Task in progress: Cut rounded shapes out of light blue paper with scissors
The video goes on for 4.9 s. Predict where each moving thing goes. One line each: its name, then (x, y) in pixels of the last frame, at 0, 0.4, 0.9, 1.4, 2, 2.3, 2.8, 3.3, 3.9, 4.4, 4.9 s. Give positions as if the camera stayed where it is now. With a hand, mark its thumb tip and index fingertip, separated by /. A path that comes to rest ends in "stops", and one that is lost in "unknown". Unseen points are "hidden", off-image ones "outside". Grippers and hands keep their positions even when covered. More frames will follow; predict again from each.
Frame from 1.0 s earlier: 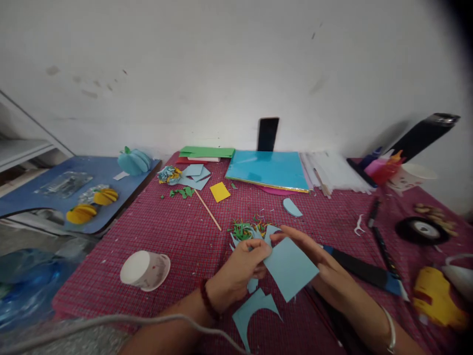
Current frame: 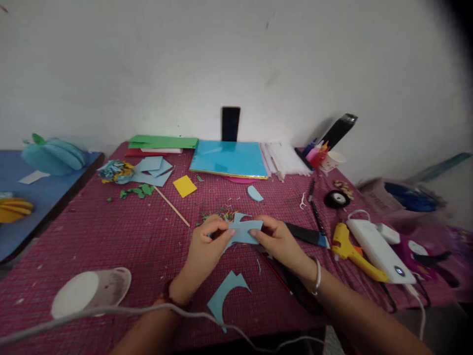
light blue paper square: (245, 232) (225, 215) (211, 220) (211, 216) (210, 216) (199, 212) (228, 256) (235, 261) (242, 261) (244, 231) (245, 235)
light blue paper square: (150, 164) (150, 164) (150, 164) (150, 164) (159, 156) (192, 164) (235, 232) (244, 237) (254, 236) (249, 230) (249, 236)
light blue paper square: (162, 169) (162, 169) (162, 169) (162, 169) (150, 163) (202, 178) (233, 237) (239, 241) (243, 233) stops
small rounded light blue paper piece: hidden hidden (180, 225) (185, 222) (187, 221) (193, 236) (207, 267) (217, 268) (221, 261) (224, 257) (226, 259)
left hand: (232, 232)/(231, 237) (215, 220)/(221, 218) (193, 212)/(196, 221) (195, 207)/(202, 218) (201, 209)/(199, 217) (192, 210)/(191, 198) (230, 233)/(227, 235) (237, 235)/(231, 239) (236, 236)/(238, 245) (234, 227)/(230, 227) (234, 224)/(237, 236)
right hand: (248, 232)/(248, 234) (237, 214)/(232, 214) (171, 172)/(166, 167) (159, 169)/(146, 163) (171, 156)/(172, 149) (207, 164)/(208, 154) (259, 215)/(255, 201) (254, 269)/(252, 207) (258, 231)/(256, 226) (251, 239)/(246, 230) (253, 240)/(246, 236)

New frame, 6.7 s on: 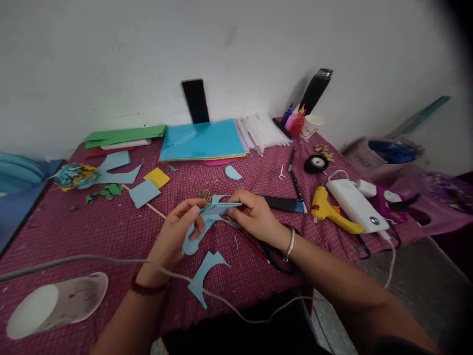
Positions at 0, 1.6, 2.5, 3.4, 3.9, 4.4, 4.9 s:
light blue paper square: (220, 208) (212, 227) (224, 196) (188, 202) (201, 206) (203, 204) (218, 224)
light blue paper square: (214, 213) (215, 233) hidden (135, 212) stops
light blue paper semicircle: (233, 173) (233, 173) (233, 173) (230, 170) (234, 186) (229, 200) (225, 214)
small rounded light blue paper piece: (191, 243) (194, 244) (162, 237) (181, 246) (184, 247) (187, 249) (191, 251)
left hand: (201, 207)/(207, 205) (196, 212)/(205, 223) (160, 197)/(168, 210) (190, 208)/(186, 207) (191, 212)/(196, 209) (193, 211)/(198, 209) (201, 210)/(202, 231)
right hand: (231, 210)/(228, 211) (222, 215)/(222, 222) (238, 202)/(239, 200) (234, 176)/(231, 171) (233, 185)/(236, 188) (225, 226)/(220, 229) (222, 213)/(227, 213)

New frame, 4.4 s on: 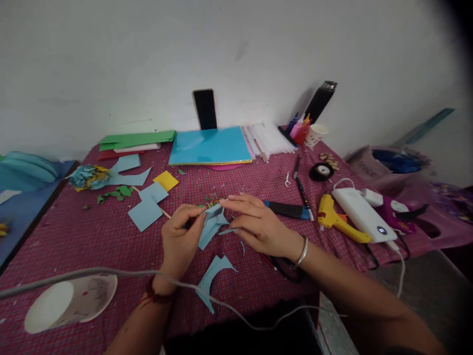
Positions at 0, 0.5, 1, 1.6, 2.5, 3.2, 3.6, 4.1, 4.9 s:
light blue paper square: (213, 208) (228, 228) (229, 214) (228, 205) (226, 208) (227, 213) (228, 210) (227, 208) (222, 203)
light blue paper semicircle: (238, 205) (234, 218) (238, 206) (229, 218) (229, 217) (228, 215) (227, 215) (226, 214) (223, 209)
small rounded light blue paper piece: (197, 252) (201, 254) hidden hidden (214, 258) (213, 256) (216, 253) stops
left hand: (204, 214)/(208, 212) (212, 213)/(212, 234) (223, 225)/(222, 236) (225, 223)/(227, 232) (227, 217)/(231, 233) (223, 216)/(229, 233) (221, 218)/(227, 232) (223, 219)/(227, 232) (221, 215)/(222, 226)
right hand: (235, 230)/(230, 233) (232, 217)/(235, 218) (237, 207)/(244, 211) (233, 218)/(235, 224) (229, 218)/(236, 224) (229, 211)/(236, 216) (230, 214)/(237, 218) (230, 213)/(237, 218) (232, 207)/(233, 228)

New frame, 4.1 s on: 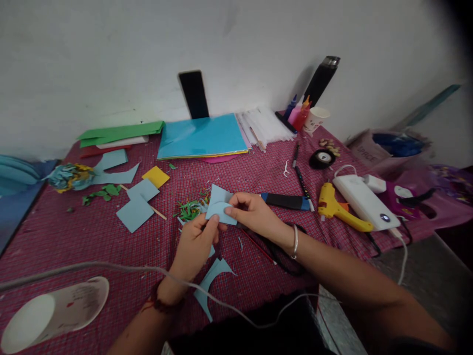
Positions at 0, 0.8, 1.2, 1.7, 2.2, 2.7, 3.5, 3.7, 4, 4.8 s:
left hand: (218, 216)/(222, 229) (214, 211)/(217, 223) (215, 211)/(220, 223) (215, 214)/(219, 229) (212, 214)/(215, 226) (218, 216)/(221, 230) (219, 214)/(223, 226) (219, 214)/(223, 224) (219, 215)/(223, 225) (210, 209)/(210, 219)
right hand: (225, 209)/(232, 214) (225, 203)/(228, 224) (222, 212)/(227, 224) (221, 215)/(226, 224) (224, 211)/(222, 216) (230, 201)/(227, 208) (229, 200)/(229, 208) (230, 201)/(228, 206) (228, 201)/(228, 206) (230, 203)/(233, 203)

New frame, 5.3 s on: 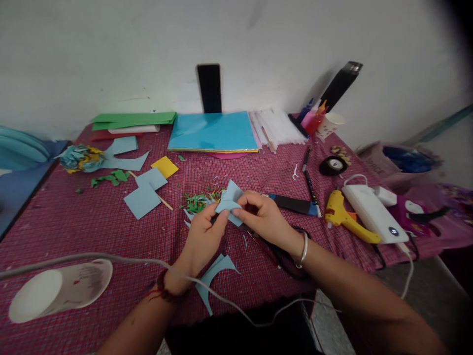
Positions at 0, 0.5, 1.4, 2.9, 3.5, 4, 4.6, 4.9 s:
light blue paper square: (231, 200) (230, 203) (230, 207) stops

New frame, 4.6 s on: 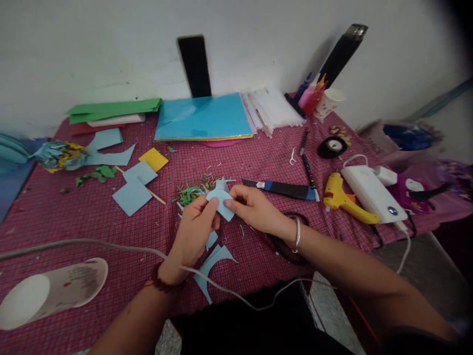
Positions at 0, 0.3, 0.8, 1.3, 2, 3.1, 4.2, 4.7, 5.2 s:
light blue paper square: (221, 200) (221, 200) (221, 201) (221, 201) (219, 195) (219, 184) (149, 186) (227, 198) (213, 199)
light blue paper semicircle: (219, 197) (219, 197) (219, 197) (219, 197) (217, 195) (214, 196) (157, 220) (226, 220) (215, 223)
small rounded light blue paper piece: (211, 239) (211, 239) (212, 238) (212, 239) (211, 237) (216, 237) (192, 299) (246, 283) (240, 286)
black-handled scissors: (285, 243) (285, 243) (285, 243) (285, 243) (285, 243) (285, 243) (322, 253) (310, 215) (266, 225)
left hand: (219, 199)/(221, 209) (219, 198)/(220, 211) (220, 198)/(222, 210) (220, 198)/(222, 210) (215, 197)/(217, 210) (221, 199)/(208, 208) (180, 230)/(157, 243) (247, 230)/(227, 230) (229, 230)/(212, 237)
right hand: (225, 203)/(233, 208) (225, 202)/(234, 207) (225, 202)/(234, 207) (225, 202)/(233, 207) (226, 200)/(234, 204) (225, 205)/(226, 209) (296, 274)/(288, 227) (266, 242)/(277, 200) (277, 228)/(264, 209)

